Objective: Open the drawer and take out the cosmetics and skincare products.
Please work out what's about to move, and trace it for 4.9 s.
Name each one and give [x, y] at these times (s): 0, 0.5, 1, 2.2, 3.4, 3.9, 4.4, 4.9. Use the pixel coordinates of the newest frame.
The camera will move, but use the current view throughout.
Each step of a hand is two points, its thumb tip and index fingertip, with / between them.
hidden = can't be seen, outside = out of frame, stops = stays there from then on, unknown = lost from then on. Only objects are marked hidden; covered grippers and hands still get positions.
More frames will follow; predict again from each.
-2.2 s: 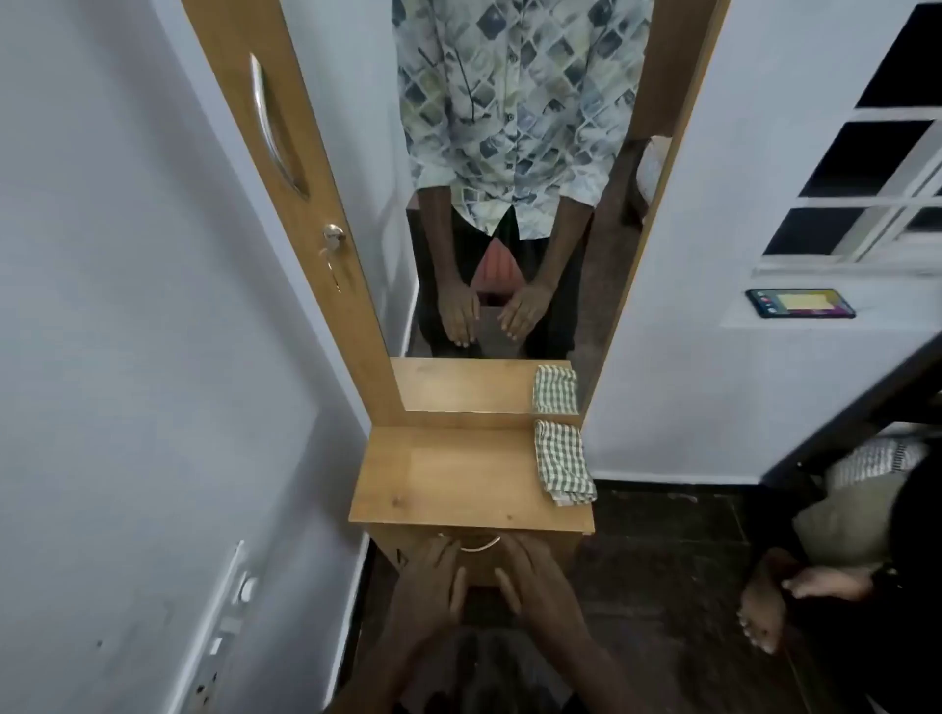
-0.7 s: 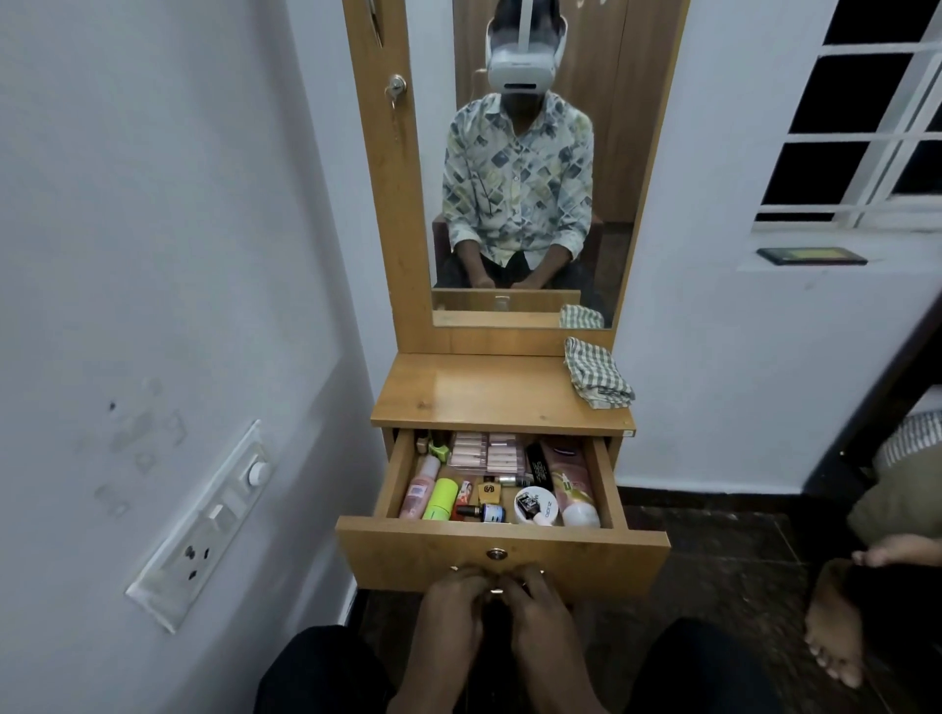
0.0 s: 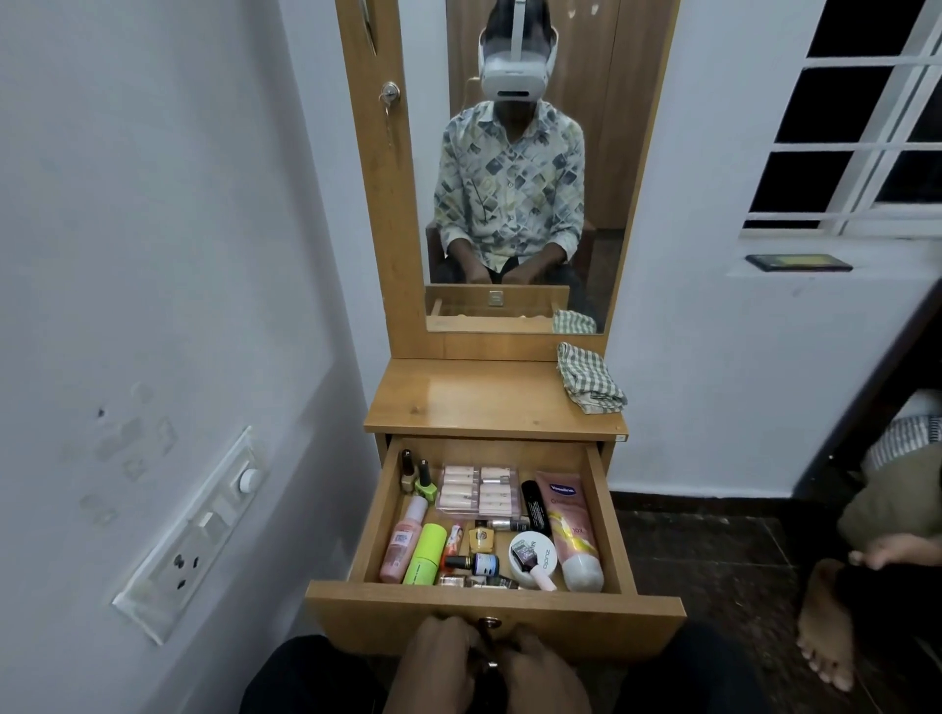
clear pink plastic case: [478, 490] [478, 490] [466, 495] [497, 375] stops
pink lotion tube: [570, 531] [570, 531] [570, 531] [570, 531] [579, 559] [552, 492] [526, 386] [542, 383]

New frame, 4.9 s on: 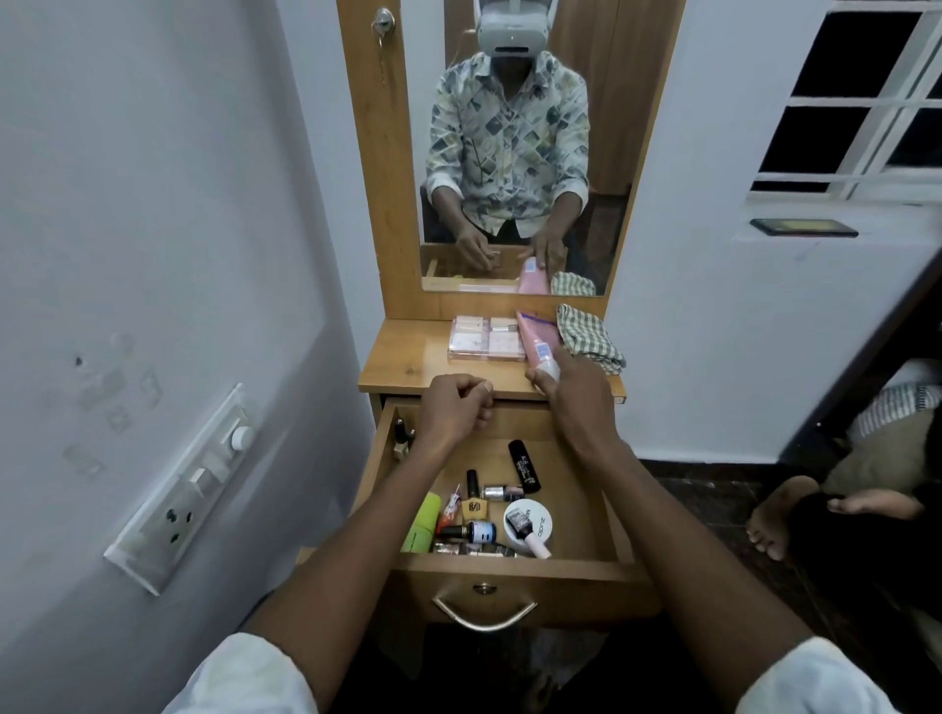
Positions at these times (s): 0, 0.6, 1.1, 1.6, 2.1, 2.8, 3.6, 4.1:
black lipstick tube: [524, 465] [524, 465] [519, 459] [481, 405] [435, 324] [448, 330] stops
silver-capped nail polish: [503, 492] [503, 492] [503, 492] [503, 492] [503, 492] [496, 496] [480, 358] [474, 318]
left hand: [481, 388]/[487, 395] [460, 461]/[461, 457] [473, 468]/[471, 461] [491, 415]/[476, 397] [437, 334]/[428, 327] [436, 334]/[441, 335] [484, 368]/[482, 361] [480, 322]/[475, 327]
right hand: [532, 369]/[553, 353] [533, 439]/[538, 447] [506, 463]/[523, 460] [496, 421]/[493, 429] [494, 428]/[499, 440] [500, 485]/[498, 477] [476, 373]/[476, 357] [525, 503]/[537, 499]

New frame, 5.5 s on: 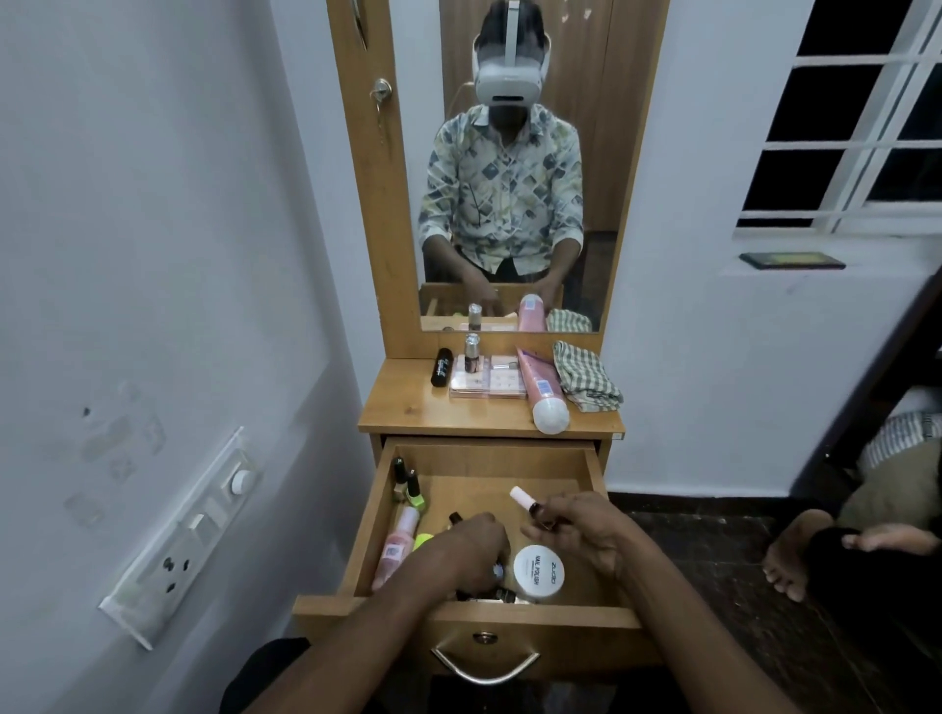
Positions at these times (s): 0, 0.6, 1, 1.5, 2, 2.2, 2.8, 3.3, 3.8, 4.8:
dark nail polish with white cap: [533, 506] [502, 362] [499, 358] [492, 337] stops
blue nail polish with black cap: [495, 570] [441, 358] [440, 339] [443, 339] [460, 344] [461, 345] [461, 345] [461, 345] [461, 345] hidden
yellow nail polish with black cap: [456, 520] [456, 520] [456, 520] [456, 520] [456, 520] [456, 520] [485, 548] [479, 473] [507, 354] [501, 357]
green nail polish with black cap: [415, 493] [415, 493] [415, 493] [415, 493] [415, 493] [415, 493] [429, 481] [442, 470] [455, 361] [462, 361]
left hand: [494, 569]/[503, 556] [444, 364]/[429, 349] [448, 353]/[438, 340] [456, 349]/[443, 332] [453, 360]/[459, 338] [447, 373]/[445, 366] [426, 479]/[420, 480] [443, 446]/[434, 429] [454, 364]/[448, 332] [459, 537]/[471, 522]
right hand: [539, 524]/[534, 513] [497, 383]/[501, 371] [495, 378]/[499, 366] [495, 348]/[496, 332] [509, 346]/[497, 334] [509, 352]/[505, 347] [468, 522]/[473, 505] [472, 448]/[477, 437] [506, 339]/[511, 333] [494, 575]/[503, 564]

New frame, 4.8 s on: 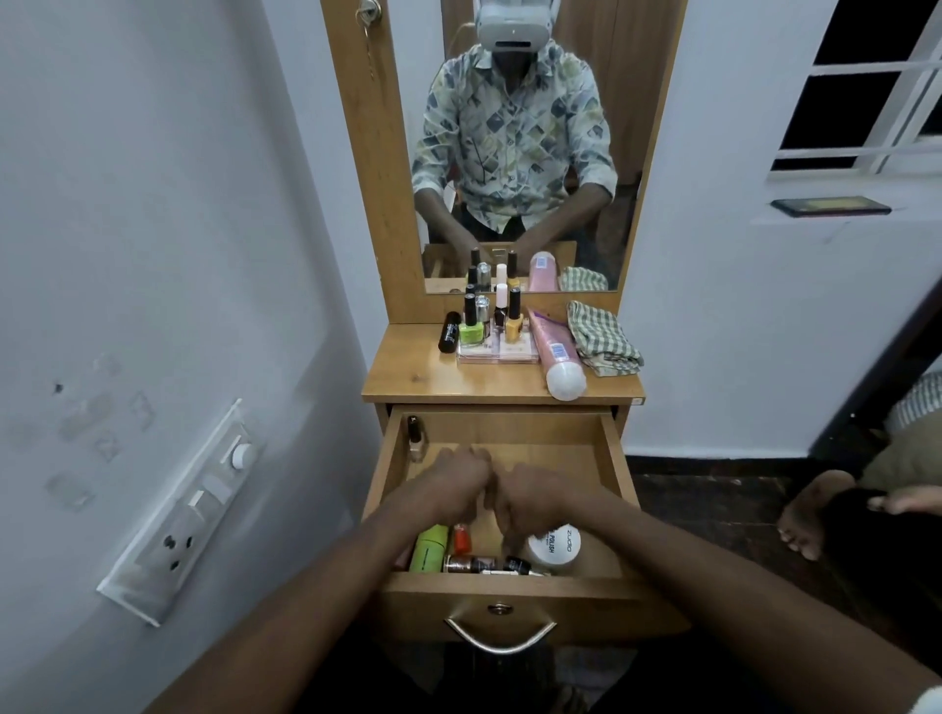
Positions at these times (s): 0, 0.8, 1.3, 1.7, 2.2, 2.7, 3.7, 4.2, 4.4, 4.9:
small rose glitter nail polish: [469, 564] [469, 442] [474, 433] [477, 433] [468, 429] [468, 363] [485, 357] stops
small gold glitter nail polish: [525, 567] [528, 442] [523, 440] [527, 434] [527, 436] [518, 365] [508, 357] stops
round white jar: [555, 543] [555, 543] [555, 543] [555, 543] [555, 543] [555, 543] [555, 543] [555, 533] [551, 527] [536, 482]
red lip balm tube: [461, 539] [461, 539] [461, 539] [461, 539] [461, 539] [461, 539] [461, 539] [461, 539] [461, 511] [461, 450]
left hand: [471, 508]/[484, 494] [477, 441]/[484, 431] [485, 451]/[477, 423] [482, 454]/[475, 420] [473, 436]/[469, 420] [465, 370]/[466, 360] [464, 404]/[458, 398] [489, 523]/[486, 479] [470, 553]/[482, 480] [481, 460]/[483, 460]
right hand: [508, 547]/[518, 536] [527, 452]/[521, 443] [526, 454]/[523, 434] [529, 449]/[527, 426] [528, 455]/[529, 434] [510, 379]/[513, 355] [518, 397]/[522, 396] [532, 516]/[530, 484] [544, 559]/[531, 493] [520, 506]/[520, 455]

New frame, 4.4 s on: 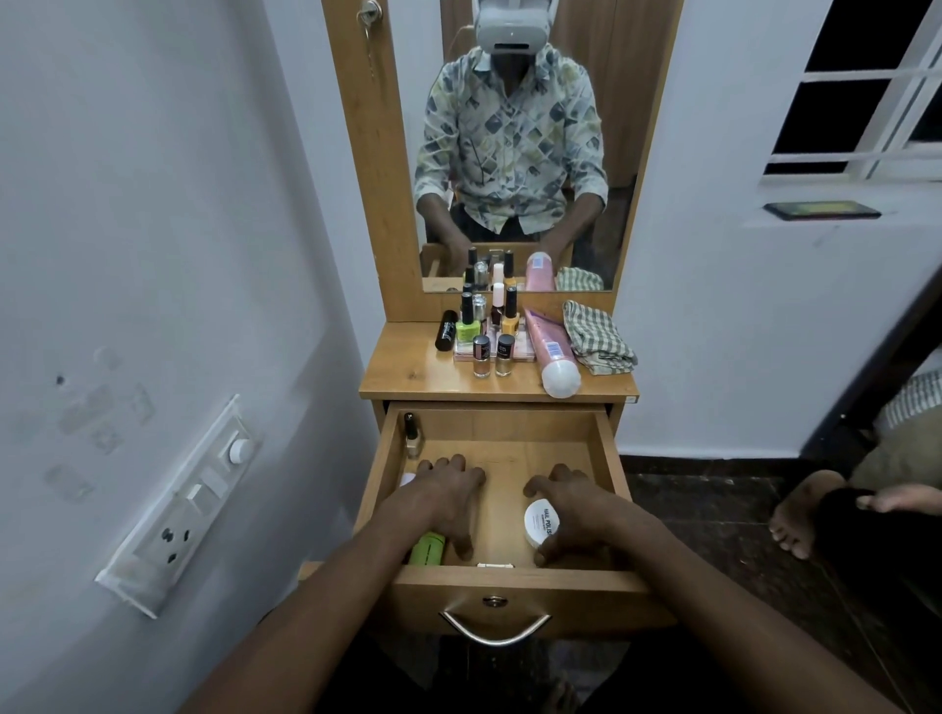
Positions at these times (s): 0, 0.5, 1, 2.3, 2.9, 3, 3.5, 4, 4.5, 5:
round white jar: [545, 523] [531, 478] [420, 366] [439, 372] stops
red lip balm tube: [455, 491] [456, 445] [442, 450] [430, 323] [426, 323] [430, 327] [419, 334] [428, 338] stops
left hand: [465, 549]/[477, 477] [477, 456]/[478, 457] [467, 462]/[466, 456] [438, 345]/[431, 319] [433, 336]/[423, 321] [426, 327]/[418, 324] [416, 336]/[409, 318] [433, 333]/[420, 330] [412, 321]/[413, 330] [385, 334]/[396, 345]
right hand: [538, 555]/[526, 490] [515, 501]/[516, 452] [429, 378]/[417, 349] [502, 435]/[487, 422] [489, 440]/[477, 431] [488, 439]/[478, 429] [488, 440]/[479, 428] [488, 440]/[480, 423] [491, 440]/[480, 429] [444, 473]/[448, 461]

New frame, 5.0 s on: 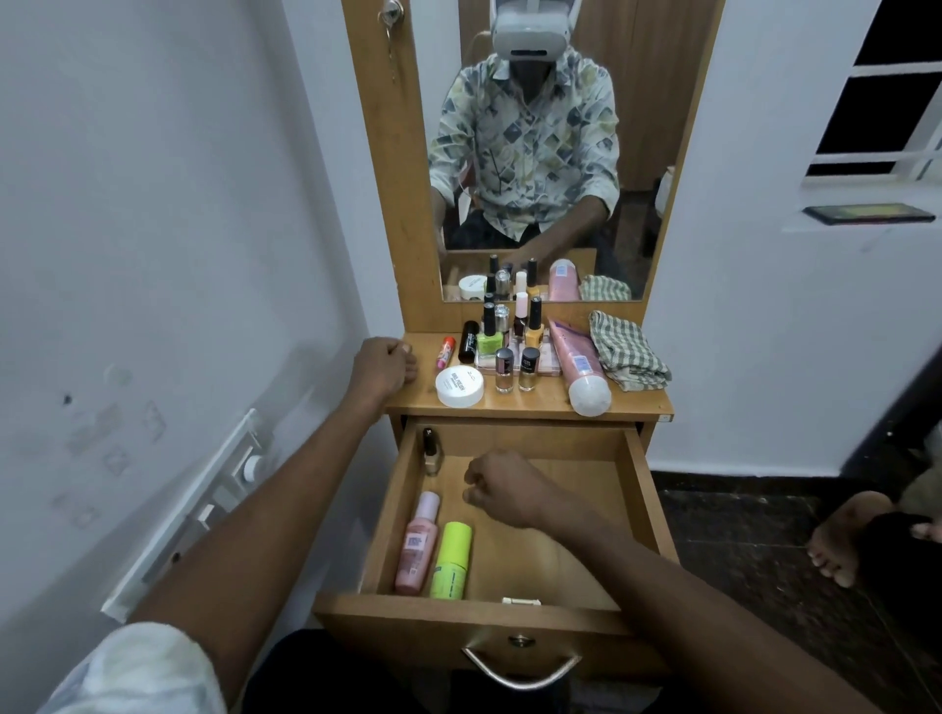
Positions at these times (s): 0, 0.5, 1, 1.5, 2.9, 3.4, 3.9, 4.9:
lime green bottle: [450, 561] [450, 561] [456, 567] [507, 510] [421, 322] [407, 343] stops
pink bottle with pale cap: [418, 545] [418, 545] [431, 528] [443, 511] [411, 306] stops
beige nail polish with black cap: [431, 452] [431, 452] [431, 452] [431, 452] [431, 452] [431, 452] [429, 447] [407, 379]
left hand: [402, 343]/[414, 354] [422, 399]/[423, 407] [432, 527]/[435, 521] [444, 518]/[451, 504] [419, 352]/[411, 307] [424, 361]/[399, 330] [392, 381]/[379, 347] [381, 380]/[376, 356]
right hand: [464, 490]/[467, 477] [475, 489]/[484, 484] [452, 551]/[475, 507] [497, 518]/[507, 504] [411, 336]/[431, 309] [447, 456]/[450, 459] [423, 464]/[428, 447] [407, 390]/[411, 384]

